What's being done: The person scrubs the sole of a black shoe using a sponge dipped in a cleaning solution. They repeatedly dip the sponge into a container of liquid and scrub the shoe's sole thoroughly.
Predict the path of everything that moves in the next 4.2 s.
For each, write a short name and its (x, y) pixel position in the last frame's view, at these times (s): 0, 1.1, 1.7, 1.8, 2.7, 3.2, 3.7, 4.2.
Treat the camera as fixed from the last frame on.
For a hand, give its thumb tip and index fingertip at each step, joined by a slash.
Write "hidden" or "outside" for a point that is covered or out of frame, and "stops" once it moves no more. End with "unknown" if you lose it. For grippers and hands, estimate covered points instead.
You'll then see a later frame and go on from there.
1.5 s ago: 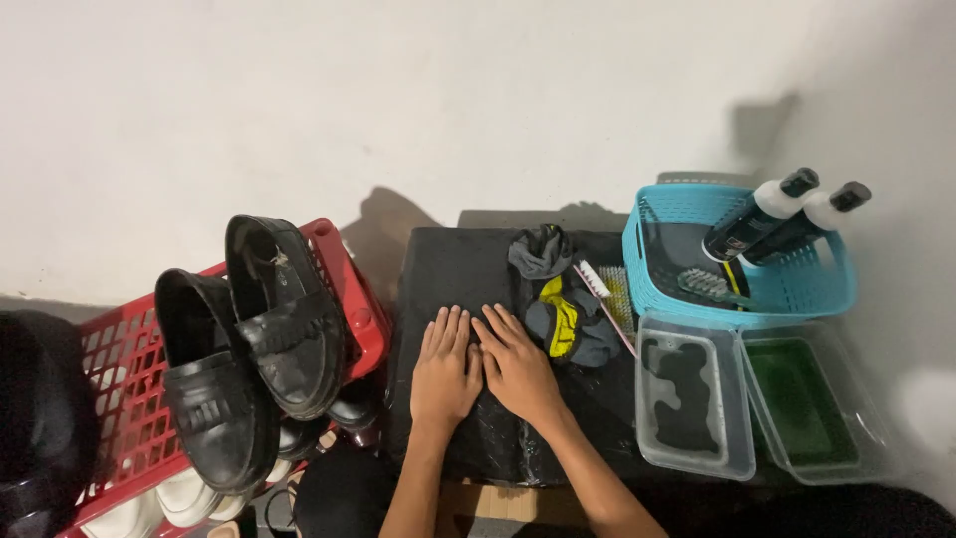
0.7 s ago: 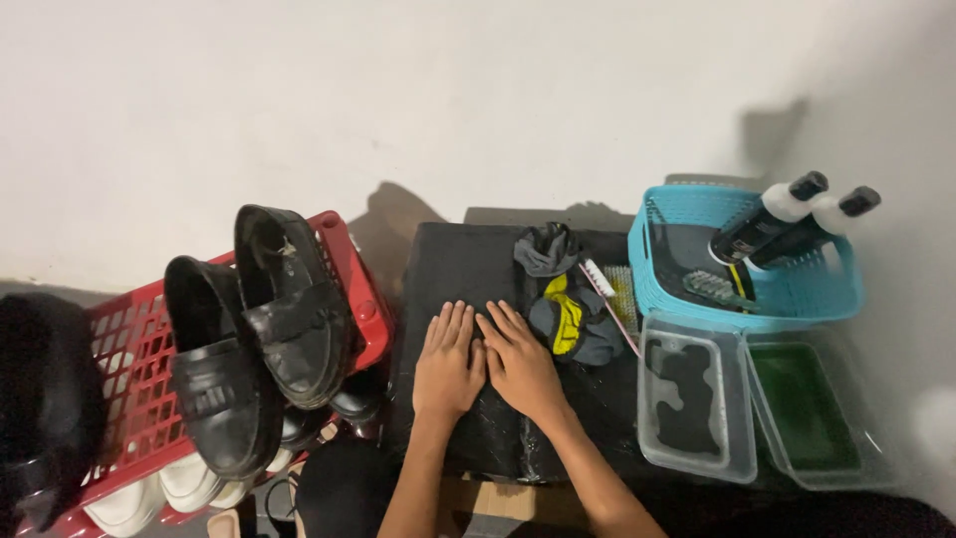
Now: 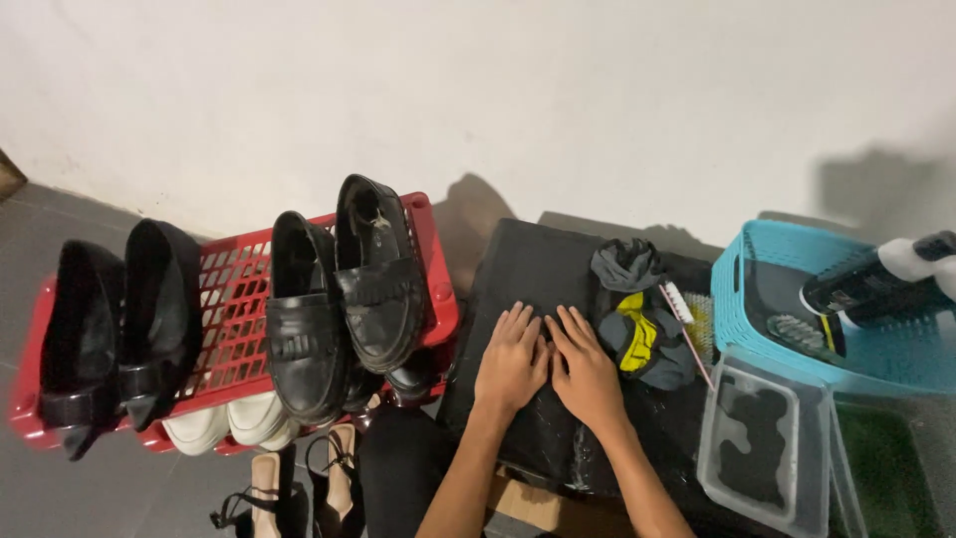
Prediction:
black leather loafer: (379, 273) (377, 261) (492, 292) (524, 313) (580, 327) stops
small pink brush: (686, 327) (686, 327) (686, 327) (686, 327) (686, 327) (686, 327) (686, 327) (663, 302)
left hand: (540, 342)/(539, 317) (411, 268)/(403, 273) (488, 289)/(489, 307) (494, 292)/(502, 297) (551, 274)/(554, 289) (572, 272)/(544, 302) (573, 278)/(548, 303) (578, 276)/(555, 300)
right hand: (557, 350)/(546, 318) (555, 346)/(544, 317) (561, 345)/(551, 316) (568, 340)/(557, 310) (598, 320)/(612, 301) (613, 359)/(611, 335) (711, 356)/(705, 334) (663, 311)/(677, 324)

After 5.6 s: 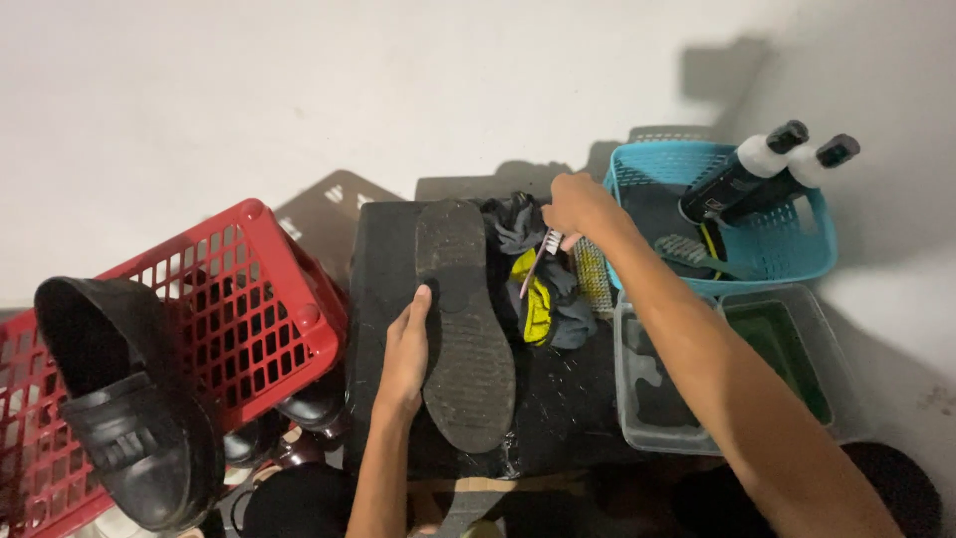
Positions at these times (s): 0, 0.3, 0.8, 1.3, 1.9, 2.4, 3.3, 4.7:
wooden scrub brush: (593, 276) (593, 276) (593, 276) (584, 279) (615, 270) (893, 286) (786, 337) (795, 330)
left hand: (435, 269)/(431, 294) (433, 265)/(428, 292) (433, 265)/(430, 292) (436, 261)/(425, 294) (423, 282)/(430, 290) (419, 289)/(442, 302) stops
right hand: (544, 215)/(562, 209) (573, 240)/(584, 236) (573, 253)/(576, 249) (559, 263)/(575, 240) (630, 267)/(663, 254) (925, 319)/(865, 278) (766, 370)/(796, 340) (773, 358)/(814, 333)

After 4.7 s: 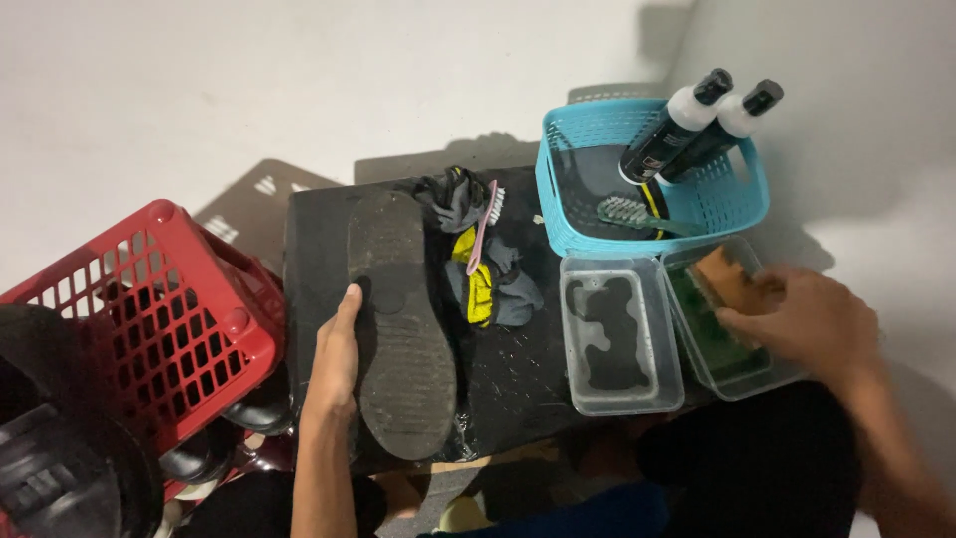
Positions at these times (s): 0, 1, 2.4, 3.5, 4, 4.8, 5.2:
wooden scrub brush: (727, 288) (727, 299) (370, 250) (389, 279) (390, 250) (373, 233) (380, 242)
left hand: (354, 287)/(376, 289) (346, 278)/(377, 308) (399, 330)/(375, 319) (412, 329)/(388, 313) (398, 330)/(376, 316) (410, 329)/(386, 317) (409, 330)/(386, 318)
right hand: (717, 314)/(756, 285) (717, 325)/(743, 300) (375, 282)/(381, 243) (403, 307)/(397, 263) (393, 276)/(399, 240) (375, 269)/(389, 234) (373, 267)/(397, 233)

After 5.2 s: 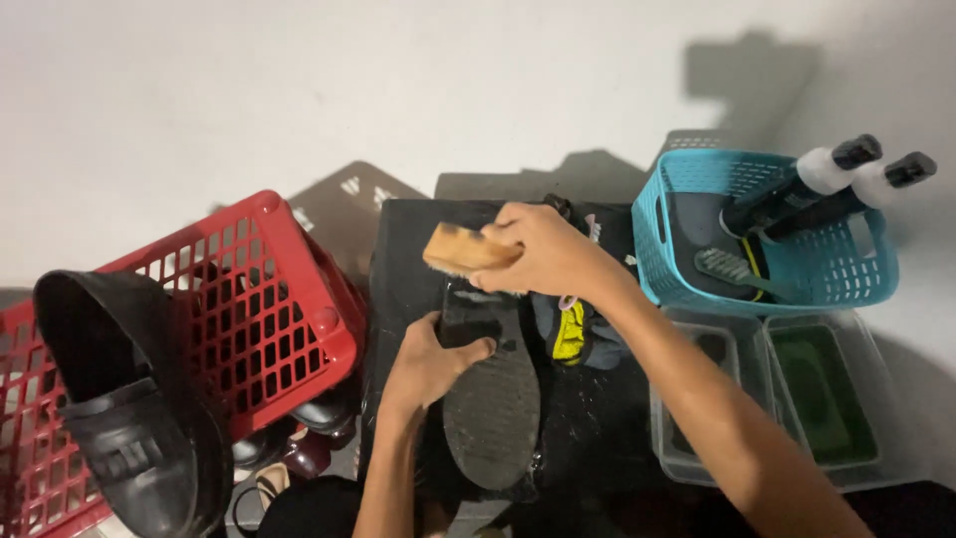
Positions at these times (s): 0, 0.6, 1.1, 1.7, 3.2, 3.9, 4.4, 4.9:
black leather loafer: (487, 347) (475, 357) (471, 320) (447, 297) (459, 327) (461, 326) (470, 324) (462, 324)
wooden scrub brush: (472, 253) (528, 305) (538, 329) (494, 413) (521, 384) (500, 367) (483, 435) (459, 450)
left hand: (490, 346)/(460, 329) (474, 334)/(468, 322) (448, 325)/(453, 297) (429, 315)/(420, 290) (426, 276)/(430, 320) (411, 273)/(430, 305) (401, 278)/(427, 301) (343, 277)/(417, 295)
right hand: (466, 278)/(488, 246) (530, 349)/(534, 296) (535, 365)/(547, 308) (501, 441)/(499, 382) (516, 420)/(531, 371) (489, 395)/(517, 354) (479, 459)/(499, 415) (460, 464)/(459, 423)

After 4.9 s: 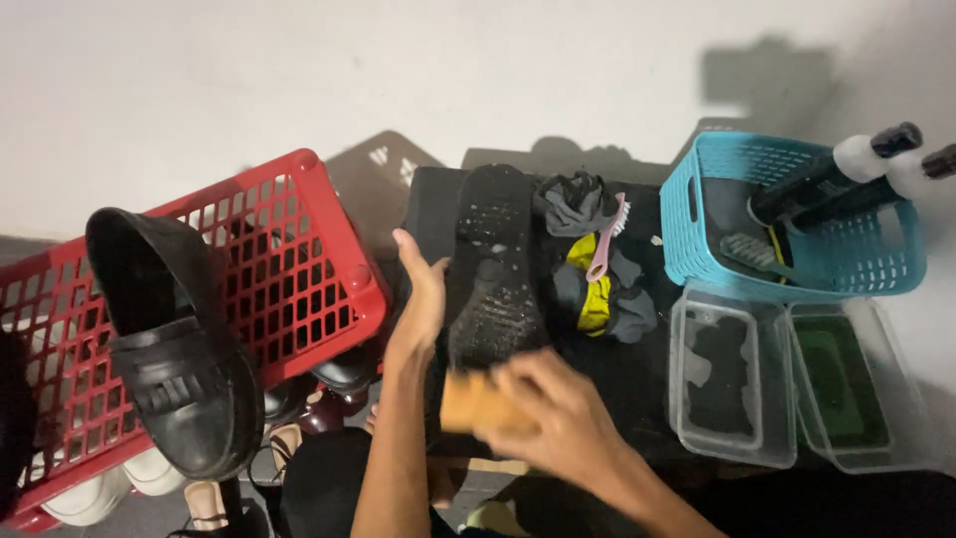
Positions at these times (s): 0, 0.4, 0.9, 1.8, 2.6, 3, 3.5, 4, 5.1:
wooden scrub brush: (488, 407) (493, 394) (477, 370) (505, 354) (489, 386) (488, 367) (493, 306) (498, 395) (539, 343)
left hand: (388, 231)/(450, 262) (457, 249)/(450, 262) (424, 246)/(459, 262) (425, 236)/(456, 257) (413, 244)/(450, 252) (407, 244)/(452, 257) (396, 234)/(451, 246) (390, 241)/(449, 248) (435, 240)/(453, 249)
right hand: (488, 421)/(490, 380) (492, 418)/(496, 374) (470, 396)/(481, 341) (495, 377)/(500, 329) (491, 413)/(482, 359) (485, 395)/(486, 347) (488, 335)/(491, 278) (492, 422)/(498, 367) (524, 375)/(554, 321)

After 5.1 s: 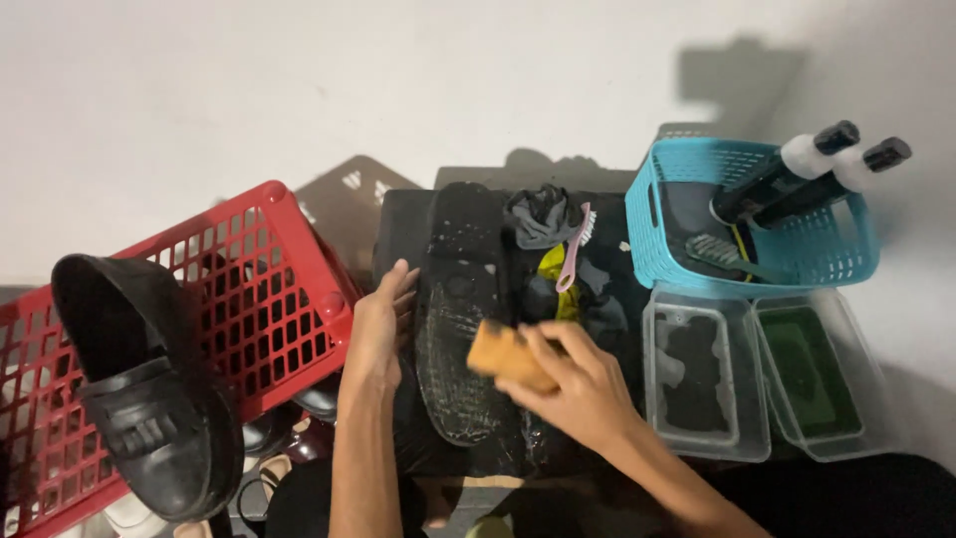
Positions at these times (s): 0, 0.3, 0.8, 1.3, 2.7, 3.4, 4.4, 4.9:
black leather loafer: (463, 314) (465, 315) (455, 314) (466, 320) (469, 325) (468, 324) (483, 336) (480, 331)
wooden scrub brush: (514, 357) (504, 458) (805, 386) (824, 350) (803, 350) (617, 363) (483, 327) (478, 431)
left hand: (402, 265)/(424, 270) (426, 276)/(424, 273) (418, 271)/(420, 273) (438, 277)/(450, 288) (429, 269)/(425, 276) (380, 257)/(440, 281) (387, 274)/(446, 292) (374, 267)/(451, 289)
right hand: (503, 389)/(526, 335) (498, 488)/(504, 426) (800, 427)/(823, 378) (804, 367)/(848, 352) (786, 362)/(827, 351) (625, 403)/(634, 338) (487, 355)/(499, 319) (490, 459)/(472, 412)

